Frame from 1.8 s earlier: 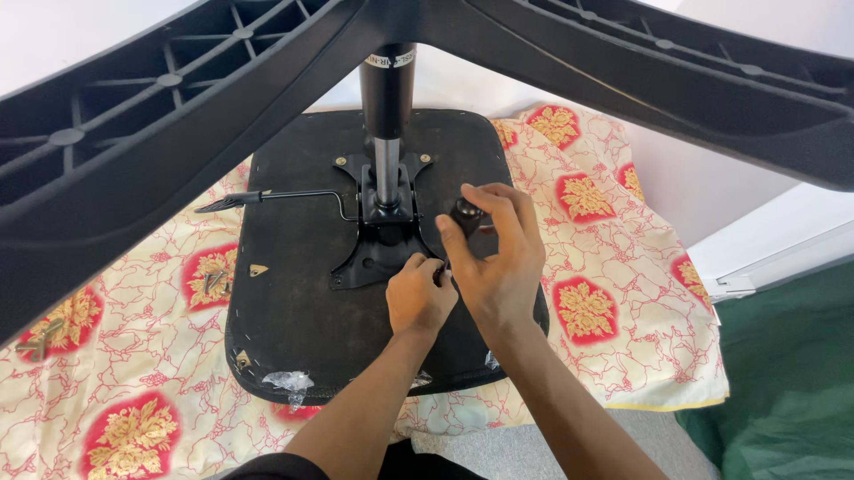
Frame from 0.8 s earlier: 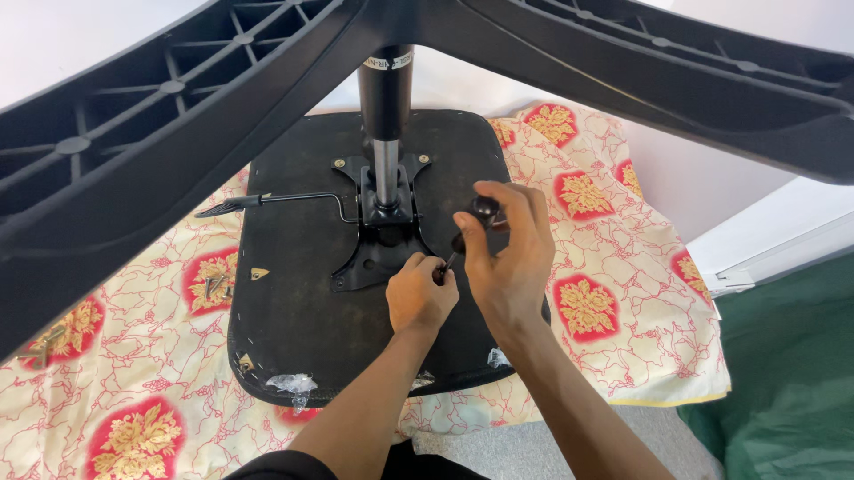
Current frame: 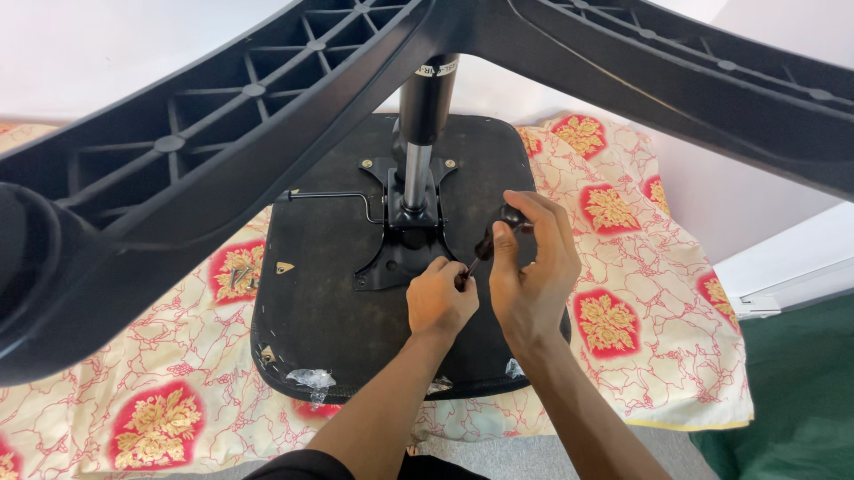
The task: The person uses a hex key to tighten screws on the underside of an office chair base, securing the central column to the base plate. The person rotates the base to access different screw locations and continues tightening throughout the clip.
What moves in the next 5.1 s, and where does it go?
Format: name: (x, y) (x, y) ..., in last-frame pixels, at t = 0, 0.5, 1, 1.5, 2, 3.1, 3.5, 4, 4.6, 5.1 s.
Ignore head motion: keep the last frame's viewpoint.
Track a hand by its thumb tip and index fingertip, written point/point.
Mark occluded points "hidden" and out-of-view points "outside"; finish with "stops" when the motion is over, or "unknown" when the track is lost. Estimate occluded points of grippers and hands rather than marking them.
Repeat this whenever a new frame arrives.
right hand: (499, 220)/(510, 197) (490, 224)/(514, 199) (470, 226)/(500, 209) (480, 226)/(493, 202) (491, 216)/(495, 192) (474, 222)/(489, 205) (468, 234)/(493, 215) (497, 230)/(501, 201) (493, 234)/(524, 196) (480, 224)/(501, 204)

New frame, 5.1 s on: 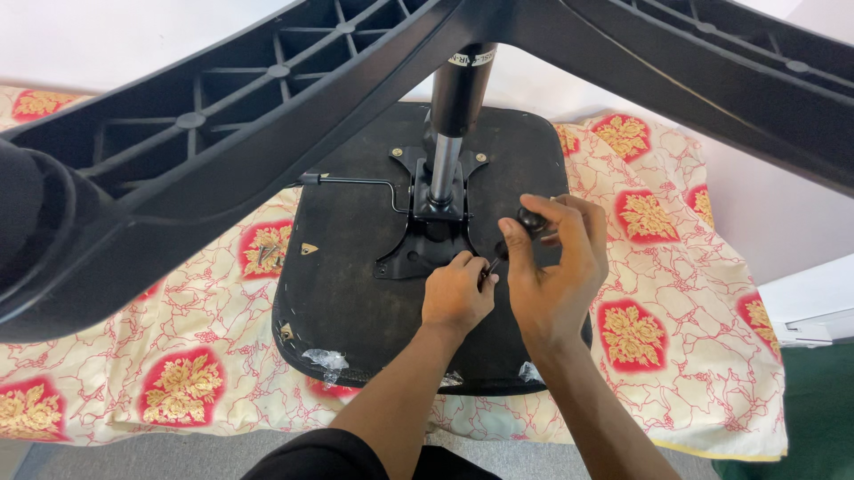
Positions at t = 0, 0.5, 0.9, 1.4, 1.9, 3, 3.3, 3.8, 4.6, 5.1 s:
right hand: (504, 219)/(527, 200) (493, 227)/(526, 202) (520, 217)/(521, 193) (495, 214)/(517, 197) (485, 217)/(509, 189) (503, 227)/(521, 202) (507, 221)/(526, 201) (496, 233)/(519, 209) (510, 228)/(532, 193) (494, 226)/(528, 200)

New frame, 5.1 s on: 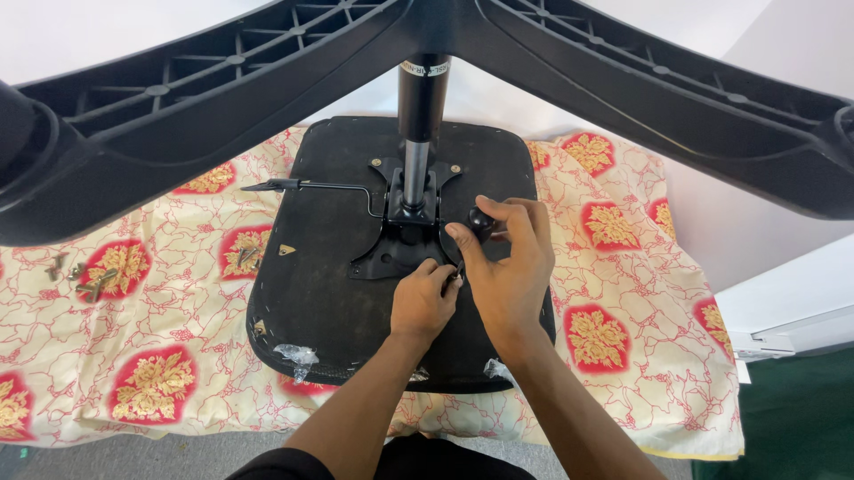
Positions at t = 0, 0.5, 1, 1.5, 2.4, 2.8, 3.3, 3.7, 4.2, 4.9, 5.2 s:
right hand: (451, 226)/(482, 200) (474, 227)/(490, 193) (483, 213)/(501, 182) (484, 222)/(495, 195) (489, 221)/(502, 198) (475, 227)/(500, 188) (464, 225)/(490, 203) (477, 223)/(487, 194) (471, 218)/(480, 194) (465, 220)/(487, 200) (474, 222)/(478, 195)

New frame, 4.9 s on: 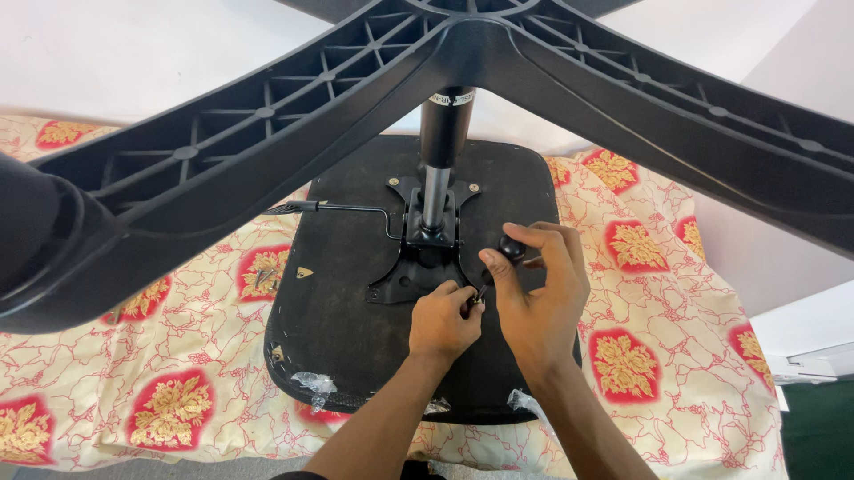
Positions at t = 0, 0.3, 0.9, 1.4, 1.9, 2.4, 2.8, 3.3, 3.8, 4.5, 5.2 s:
right hand: (488, 250)/(511, 230) (498, 252)/(502, 225) (500, 248)/(510, 221) (500, 247)/(516, 223) (478, 250)/(505, 224) (501, 245)/(512, 218) (487, 247)/(510, 231) (484, 251)/(507, 230) (484, 244)/(499, 219) (471, 256)/(499, 228) (477, 250)/(512, 225)

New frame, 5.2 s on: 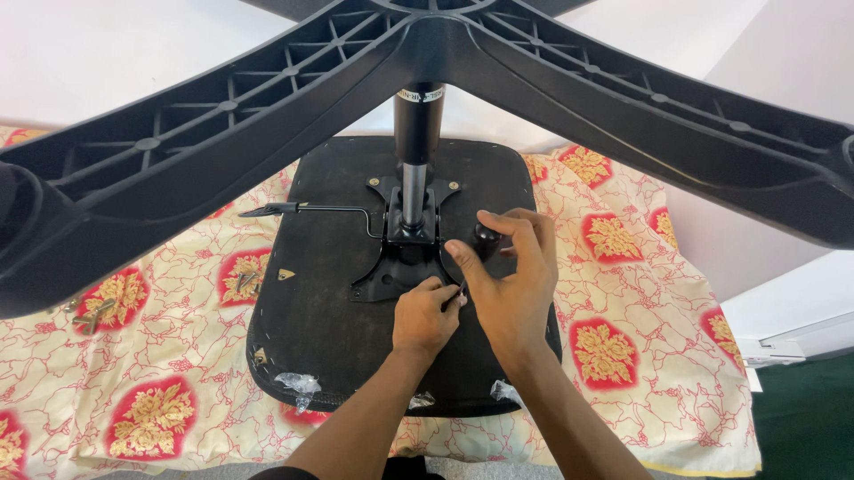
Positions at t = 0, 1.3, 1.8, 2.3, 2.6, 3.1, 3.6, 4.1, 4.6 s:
right hand: (453, 244)/(485, 218) (459, 242)/(478, 207) (458, 245)/(479, 213) (471, 243)/(485, 213) (460, 239)/(482, 210) (454, 237)/(474, 206) (454, 235)/(471, 210) (465, 232)/(470, 200) (466, 230)/(470, 200)

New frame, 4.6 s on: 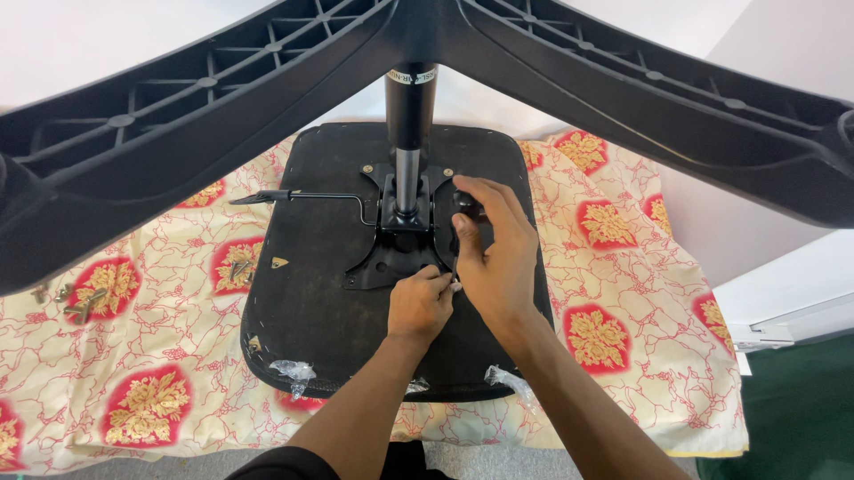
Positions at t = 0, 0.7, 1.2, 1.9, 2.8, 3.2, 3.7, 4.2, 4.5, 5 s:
right hand: (456, 213)/(459, 183) (451, 222)/(456, 187) (440, 223)/(452, 203) (449, 219)/(458, 190) (448, 226)/(456, 196) (453, 223)/(461, 193) (445, 223)/(462, 202) (446, 221)/(470, 199) (469, 221)/(476, 191) (455, 220)/(471, 194)

